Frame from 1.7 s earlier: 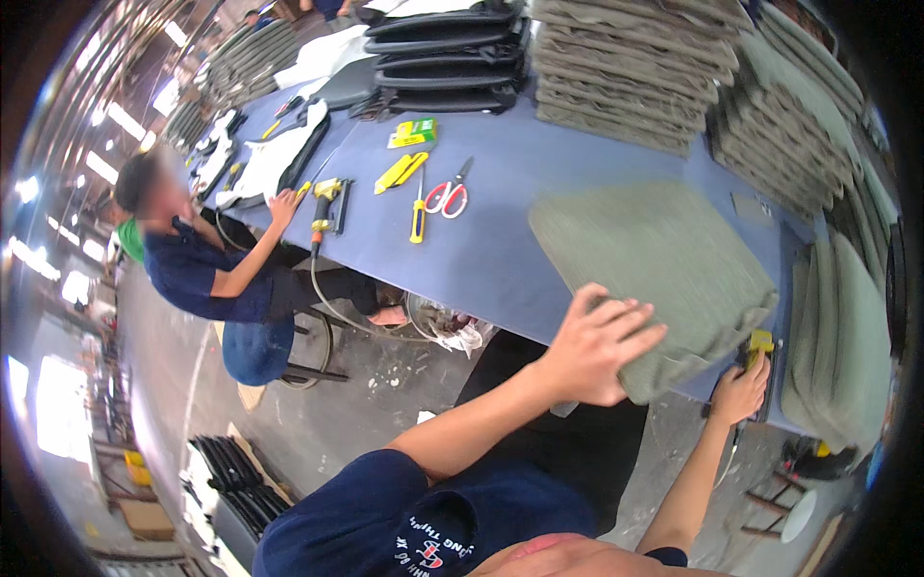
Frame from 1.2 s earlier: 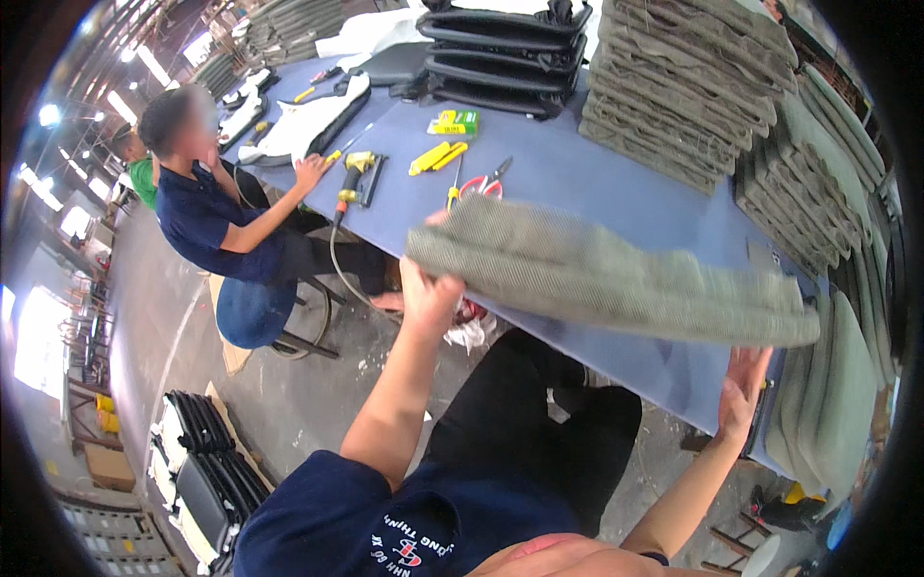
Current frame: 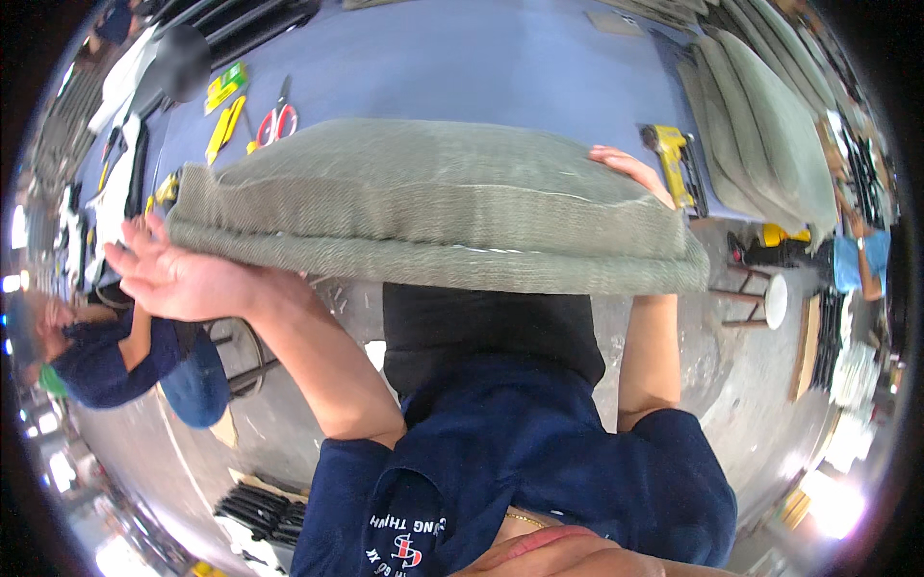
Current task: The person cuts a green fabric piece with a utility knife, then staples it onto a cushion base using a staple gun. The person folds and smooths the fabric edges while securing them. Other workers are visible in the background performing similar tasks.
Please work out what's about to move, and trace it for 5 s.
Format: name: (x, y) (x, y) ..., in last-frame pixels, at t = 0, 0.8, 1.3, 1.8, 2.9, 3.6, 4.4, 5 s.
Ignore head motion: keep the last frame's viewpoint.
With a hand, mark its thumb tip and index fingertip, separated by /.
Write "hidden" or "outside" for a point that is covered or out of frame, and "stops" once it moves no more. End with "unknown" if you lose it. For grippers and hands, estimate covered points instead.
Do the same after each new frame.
green fabric-covered cushion: (433, 206) (476, 28) (477, 30) (471, 23) (468, 54) (438, 75) (384, 69) (308, 53)
left hand: (126, 282)/(114, 239) outside outside outside (330, 35)/outside (748, 196)/(794, 145) (367, 172)/(296, 139) (277, 143)/(251, 144)
right hand: (612, 193)/(601, 160) (550, 120)/(588, 97) (556, 139)/(587, 125) (567, 140)/(597, 126) (682, 28)/(663, 14) (685, 74)/(663, 46) outside outside

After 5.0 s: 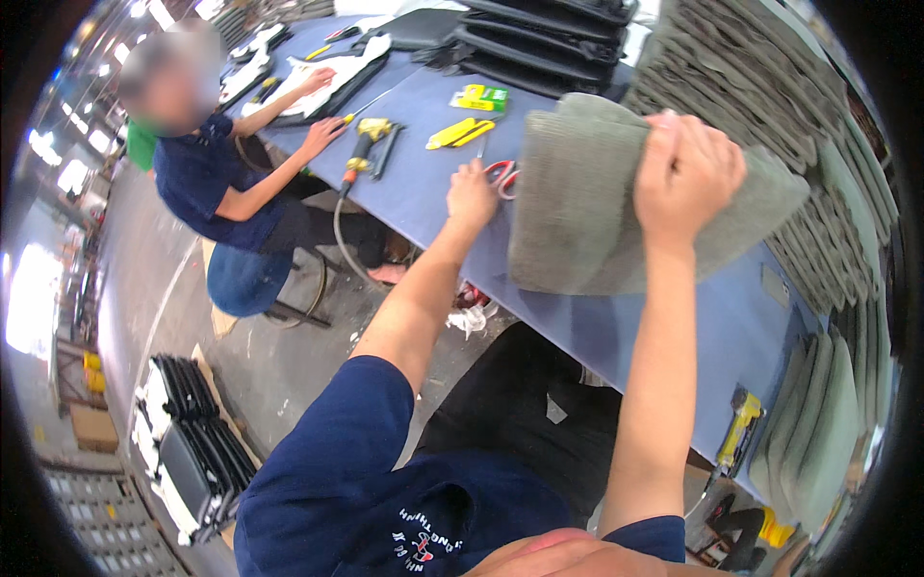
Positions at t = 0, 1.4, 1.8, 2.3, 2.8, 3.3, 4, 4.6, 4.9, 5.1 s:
green fabric-covered cushion: (635, 199) (661, 218) (643, 203) (652, 206) (651, 203) (644, 202) (637, 207) (651, 205) (665, 201) (666, 210)
yellow and blue screwdriver: (478, 162) outside (531, 59) (498, 7) (539, 51) (541, 11) (562, 87) (545, 45) (525, 47) outside
left hand: (497, 187)/(477, 166) outside (535, 1)/(502, 10) outside outside/(504, 7) outside (605, 53)/(542, 32) outside/(525, 17) outside/(498, 4) outside
right hand: (664, 120)/(655, 130) (642, 101)/(640, 118) (642, 103)/(639, 115) (649, 104)/(647, 118) (644, 99)/(642, 111) (650, 99)/(649, 113) (651, 101)/(648, 109) (652, 104)/(651, 117) (643, 101)/(641, 114) (643, 99)/(641, 113)

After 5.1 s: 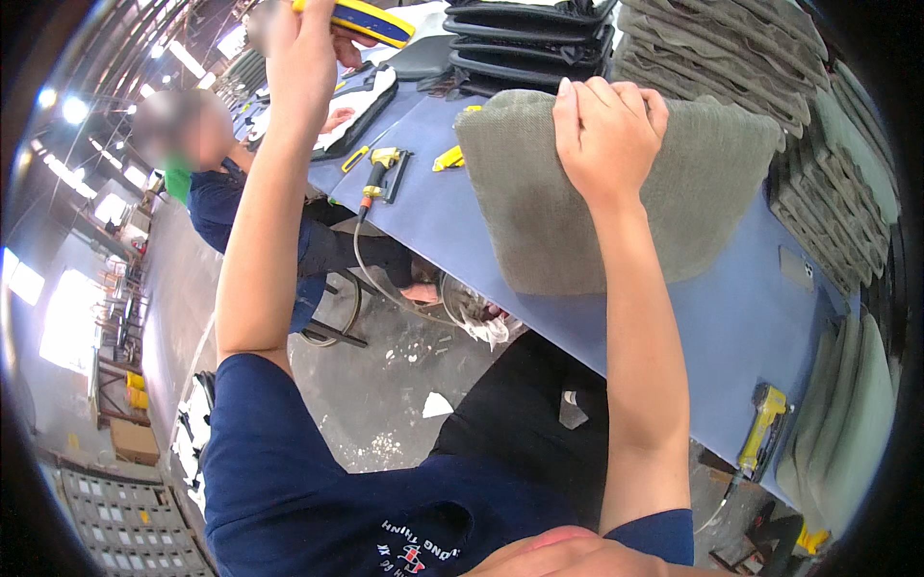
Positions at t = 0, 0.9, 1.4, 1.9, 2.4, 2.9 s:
green fabric-covered cushion: (614, 190) (608, 201) (608, 202) (597, 200) (600, 195) (603, 195)
yellow and blue screwdriver: (361, 20) hidden hidden (397, 125) (475, 86) (438, 89)
left hand: outside/(371, 15) (419, 18)/(423, 34) (393, 21)/(397, 37) (415, 54)/(424, 65) (516, 127)/(466, 101) (452, 25)/(445, 49)
right hand: (563, 89)/(570, 103) (566, 91)/(578, 115) (569, 96)/(580, 122) (566, 90)/(577, 114) (562, 81)/(573, 104) (564, 83)/(575, 105)

